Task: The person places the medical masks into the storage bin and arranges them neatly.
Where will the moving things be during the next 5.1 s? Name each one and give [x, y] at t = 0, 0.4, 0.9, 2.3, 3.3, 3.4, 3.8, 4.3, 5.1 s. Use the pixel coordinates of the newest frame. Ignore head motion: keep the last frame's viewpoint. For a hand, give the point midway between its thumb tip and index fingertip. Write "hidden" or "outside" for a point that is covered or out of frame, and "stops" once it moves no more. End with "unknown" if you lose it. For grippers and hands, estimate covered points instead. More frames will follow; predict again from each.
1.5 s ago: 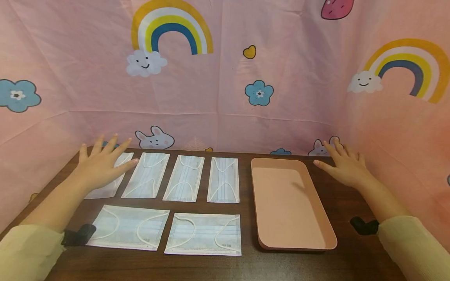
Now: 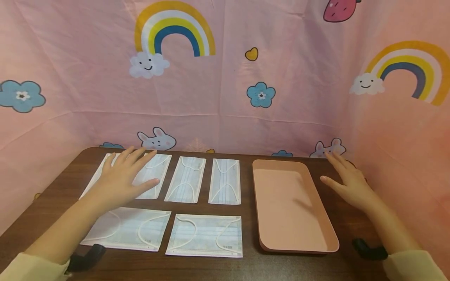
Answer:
left hand: [151, 166] [169, 181] [187, 199] [197, 218] [199, 222] [200, 222] [198, 222] [198, 224] [195, 215]
right hand: [316, 165] [317, 176] [317, 186] [311, 199] stops

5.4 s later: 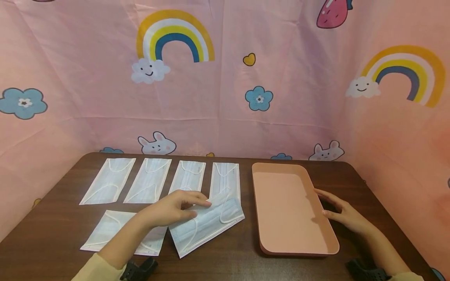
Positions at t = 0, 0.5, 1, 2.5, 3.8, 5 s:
light blue medical mask: [206, 222] [215, 201] [234, 187] [281, 184] [288, 200] [293, 206]
left hand: [197, 209] [205, 194] [222, 183] [270, 179] [276, 191] [278, 205]

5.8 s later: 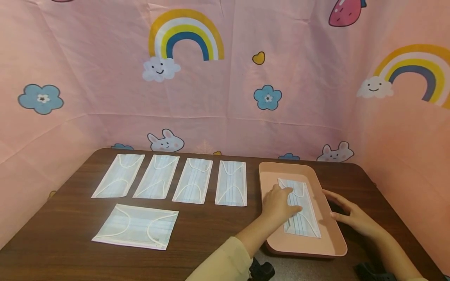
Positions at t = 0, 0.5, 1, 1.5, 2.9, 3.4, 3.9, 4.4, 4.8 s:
left hand: [290, 199] [289, 187] [268, 171] [247, 165] [217, 174] [218, 177] [218, 177] [217, 175] [218, 169]

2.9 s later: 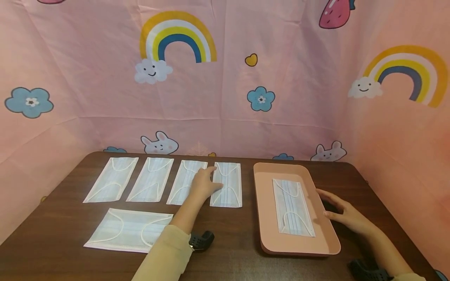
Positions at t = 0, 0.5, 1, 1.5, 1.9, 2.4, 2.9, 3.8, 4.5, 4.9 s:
light blue medical mask: [227, 184] [226, 185] [226, 183] [226, 182] [226, 178] [223, 172] [227, 164] [252, 167] [282, 182] [288, 190]
left hand: [212, 175] [212, 178] [213, 179] [212, 177] [212, 171] [213, 163] [216, 157] [238, 158] [268, 174] [276, 181]

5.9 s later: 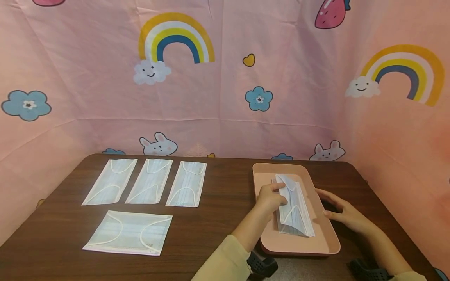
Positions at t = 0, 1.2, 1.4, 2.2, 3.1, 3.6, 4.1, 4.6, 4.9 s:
left hand: [279, 194] [279, 200] [279, 200] [280, 185] [235, 176] [201, 184] [162, 203] [142, 215] [139, 217]

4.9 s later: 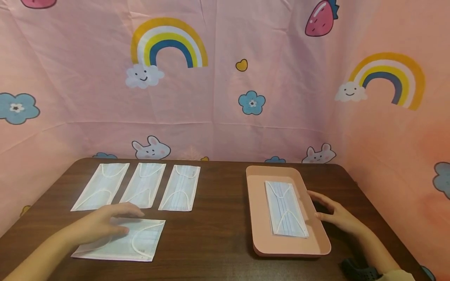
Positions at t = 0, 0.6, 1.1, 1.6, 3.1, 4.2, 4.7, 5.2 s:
light blue medical mask: [122, 240] [122, 240] [122, 238] [122, 238] [128, 238] [173, 202] [186, 184] [198, 169]
left hand: [131, 222] [127, 222] [126, 226] [125, 226] [129, 221] [166, 191] [176, 176] [189, 165]

